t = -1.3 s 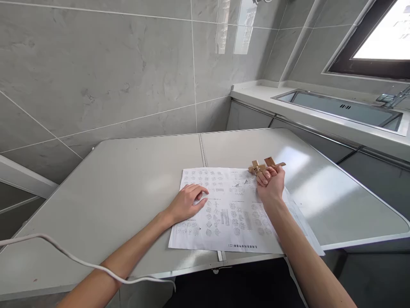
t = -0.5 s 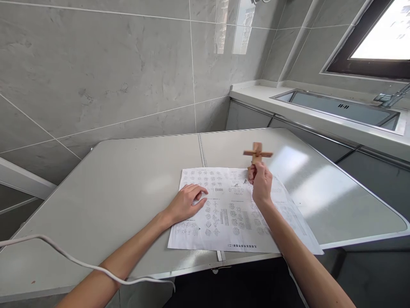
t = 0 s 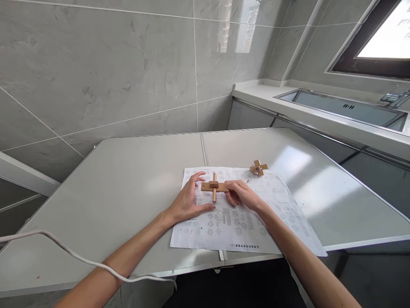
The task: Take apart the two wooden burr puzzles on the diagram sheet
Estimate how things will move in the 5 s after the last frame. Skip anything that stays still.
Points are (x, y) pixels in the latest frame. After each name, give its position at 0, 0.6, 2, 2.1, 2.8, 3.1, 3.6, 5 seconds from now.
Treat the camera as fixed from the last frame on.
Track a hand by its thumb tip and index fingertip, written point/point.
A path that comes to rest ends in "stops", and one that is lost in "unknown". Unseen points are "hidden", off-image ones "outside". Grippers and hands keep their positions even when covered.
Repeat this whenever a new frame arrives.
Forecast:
large wooden cross burr puzzle: (214, 187) (210, 199) (209, 198) (209, 198) (209, 197) (209, 197) (209, 197) (206, 194)
left hand: (215, 209)/(206, 173) (214, 219)/(211, 177) (215, 218)/(213, 182) (216, 218)/(213, 182) (214, 216)/(212, 183) (214, 217)/(213, 183) (216, 220)/(213, 182) (216, 211)/(209, 182)
right hand: (224, 185)/(230, 198) (216, 194)/(227, 205) (217, 192)/(226, 204) (217, 192)/(225, 204) (217, 196)/(222, 208) (217, 193)/(228, 207) (217, 194)/(228, 207) (216, 192)/(216, 193)

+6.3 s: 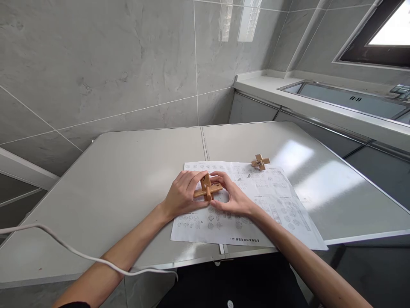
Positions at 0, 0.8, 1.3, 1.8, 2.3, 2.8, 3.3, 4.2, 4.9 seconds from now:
flat slotted wooden slat: hidden (201, 184) (202, 185) (205, 187) (204, 188) (205, 188) (204, 191) (204, 191) (212, 196)
left hand: (211, 195)/(210, 174) (209, 195)/(200, 165) (211, 197)/(201, 168) (211, 199)/(206, 170) (207, 191)/(212, 175) (209, 193)/(214, 182) (203, 189)/(210, 179) (201, 187)/(209, 178) (207, 191)/(213, 186)
right hand: (209, 204)/(209, 176) (213, 198)/(213, 176) (210, 197)/(209, 179) (215, 186)/(212, 187) (215, 187)/(212, 190) (216, 187)/(213, 188) (216, 191)/(214, 190) (215, 194)/(215, 193) (213, 198)/(202, 195)

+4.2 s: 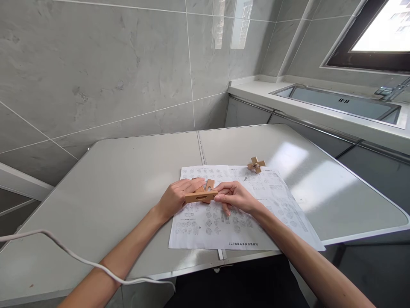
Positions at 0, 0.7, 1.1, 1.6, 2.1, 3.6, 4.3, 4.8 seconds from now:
flat notched wooden slat: hidden hidden hidden (199, 190) (198, 193) (197, 196) (182, 182) (181, 183)
flat notched wooden slat: (209, 187) (209, 187) (209, 187) (209, 187) (209, 187) (202, 194) (189, 181) (189, 181)
flat slotted wooden slat: (201, 196) (209, 201) (211, 202) (220, 179) (222, 183) (207, 193) (196, 179) (196, 179)
left hand: (199, 193)/(206, 183) (204, 196)/(211, 191) (204, 196)/(212, 190) (195, 190)/(207, 181) (192, 190)/(207, 186) (208, 204)/(212, 182) (198, 197)/(192, 173) (195, 193)/(188, 180)
right hand: (213, 199)/(213, 198) (210, 203)/(199, 200) (212, 205)/(200, 202) (219, 177)/(219, 183) (222, 182)/(221, 178) (212, 196)/(207, 187) stops

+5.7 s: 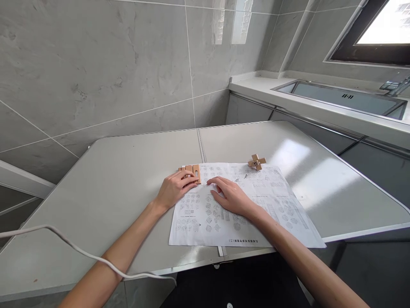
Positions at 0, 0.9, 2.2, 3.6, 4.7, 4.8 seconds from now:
small wooden burr puzzle: (256, 163) (257, 162) (204, 191) (206, 191) (201, 184) (200, 183)
left hand: (197, 184)/(199, 181) (199, 191)/(197, 194) (210, 207)/(208, 182) (214, 206)/(203, 187) (209, 194)/(198, 180) (208, 192)/(197, 180)
right hand: (214, 190)/(207, 186) (241, 167)/(256, 159) (212, 194)/(210, 192) (213, 194)/(209, 190) (210, 194)/(210, 192) (209, 195)/(210, 193)

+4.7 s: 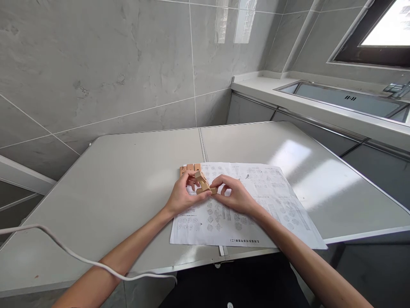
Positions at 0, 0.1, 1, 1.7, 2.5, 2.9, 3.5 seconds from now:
small notched wooden block: hidden hidden hidden (202, 201) (198, 200) (198, 201) (191, 199)
small notched wooden block: hidden hidden hidden (208, 189) (203, 191) (202, 196) (191, 193)
small notched wooden block: hidden hidden hidden (213, 176) (209, 186) (207, 190) (193, 187)
left hand: (211, 193)/(200, 179) (209, 191)/(199, 179) (214, 200)/(207, 182) (205, 216)/(203, 195) (201, 212)/(192, 194) (204, 212)/(207, 189) (200, 202)/(195, 185)
right hand: (212, 193)/(212, 191) (211, 194)/(211, 192) (212, 190)/(210, 187) (216, 182)/(218, 184) (214, 190)/(218, 191) (211, 193)/(211, 192) (213, 190)/(210, 192)

